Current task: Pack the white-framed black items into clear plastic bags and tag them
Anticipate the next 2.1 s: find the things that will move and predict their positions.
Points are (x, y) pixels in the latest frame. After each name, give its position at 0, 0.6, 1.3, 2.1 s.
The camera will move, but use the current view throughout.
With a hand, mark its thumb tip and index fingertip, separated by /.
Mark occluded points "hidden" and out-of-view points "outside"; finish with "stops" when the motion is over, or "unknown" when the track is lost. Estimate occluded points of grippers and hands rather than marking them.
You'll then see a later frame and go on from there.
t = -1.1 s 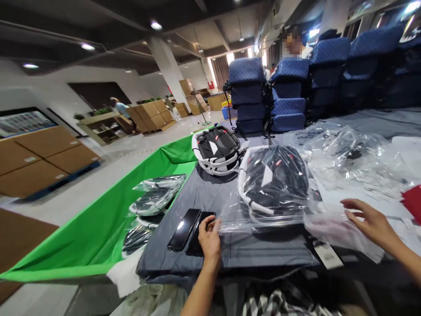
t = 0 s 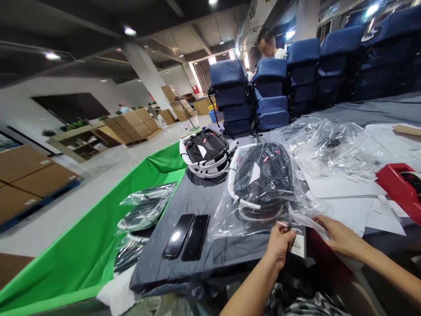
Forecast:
red hang tag with barcode label: (307, 241) (312, 250) (304, 256) hidden
left hand: (301, 230)/(288, 225) (298, 231)/(293, 228) (293, 239)/(286, 230) (309, 254)/(306, 254)
right hand: (311, 232)/(308, 223) (312, 248)/(297, 240) (304, 247)/(298, 240) (332, 262)/(323, 251)

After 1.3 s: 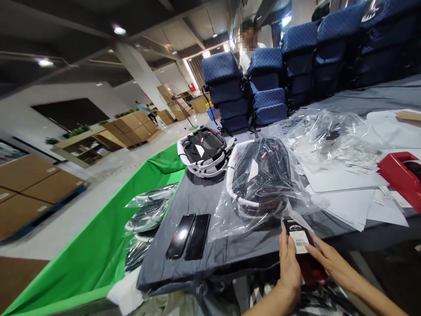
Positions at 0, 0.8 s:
left hand: (293, 233)/(286, 224) (309, 247)/(306, 247)
right hand: (304, 241)/(298, 233) (331, 255)/(322, 246)

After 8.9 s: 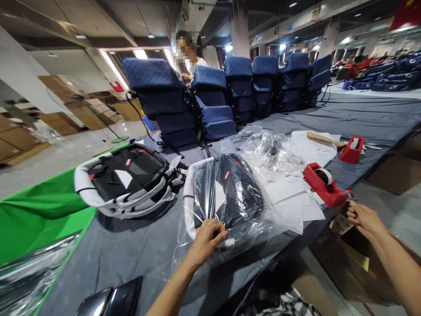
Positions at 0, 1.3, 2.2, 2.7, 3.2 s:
white-framed black backpack: (224, 197) (231, 196) (225, 202) (224, 200) (234, 195)
clear plastic bag: (227, 211) (236, 201) (230, 210) (231, 211) (241, 202)
strip of clear tape: hidden hidden (333, 182) (345, 193) (277, 209)
left hand: (228, 231)/(222, 238) (204, 237)/(204, 240) (199, 237)/(200, 240) (199, 238)/(198, 243) (201, 239)/(205, 238)
right hand: (345, 196)/(356, 210) (245, 231)/(251, 222) (336, 179)/(339, 183) (348, 188)/(352, 193) (280, 207)/(289, 217)

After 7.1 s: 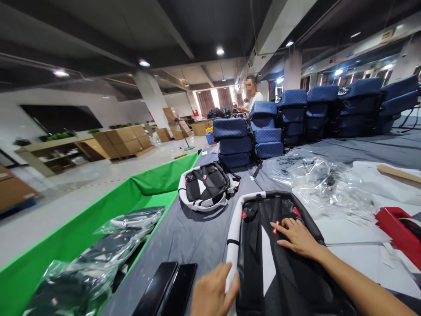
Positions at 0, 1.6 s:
white-framed black backpack: (276, 255) (265, 269)
right hand: (277, 240)/(269, 224) (278, 255)/(286, 257)

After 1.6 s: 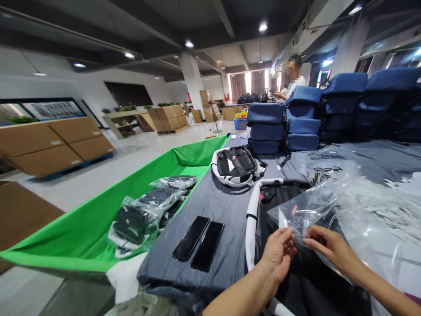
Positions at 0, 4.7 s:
clear plastic bag: (332, 219) (285, 215)
left hand: (293, 226)/(288, 230) (233, 246)/(236, 252)
right hand: (304, 238)/(311, 244) (392, 272)/(395, 276)

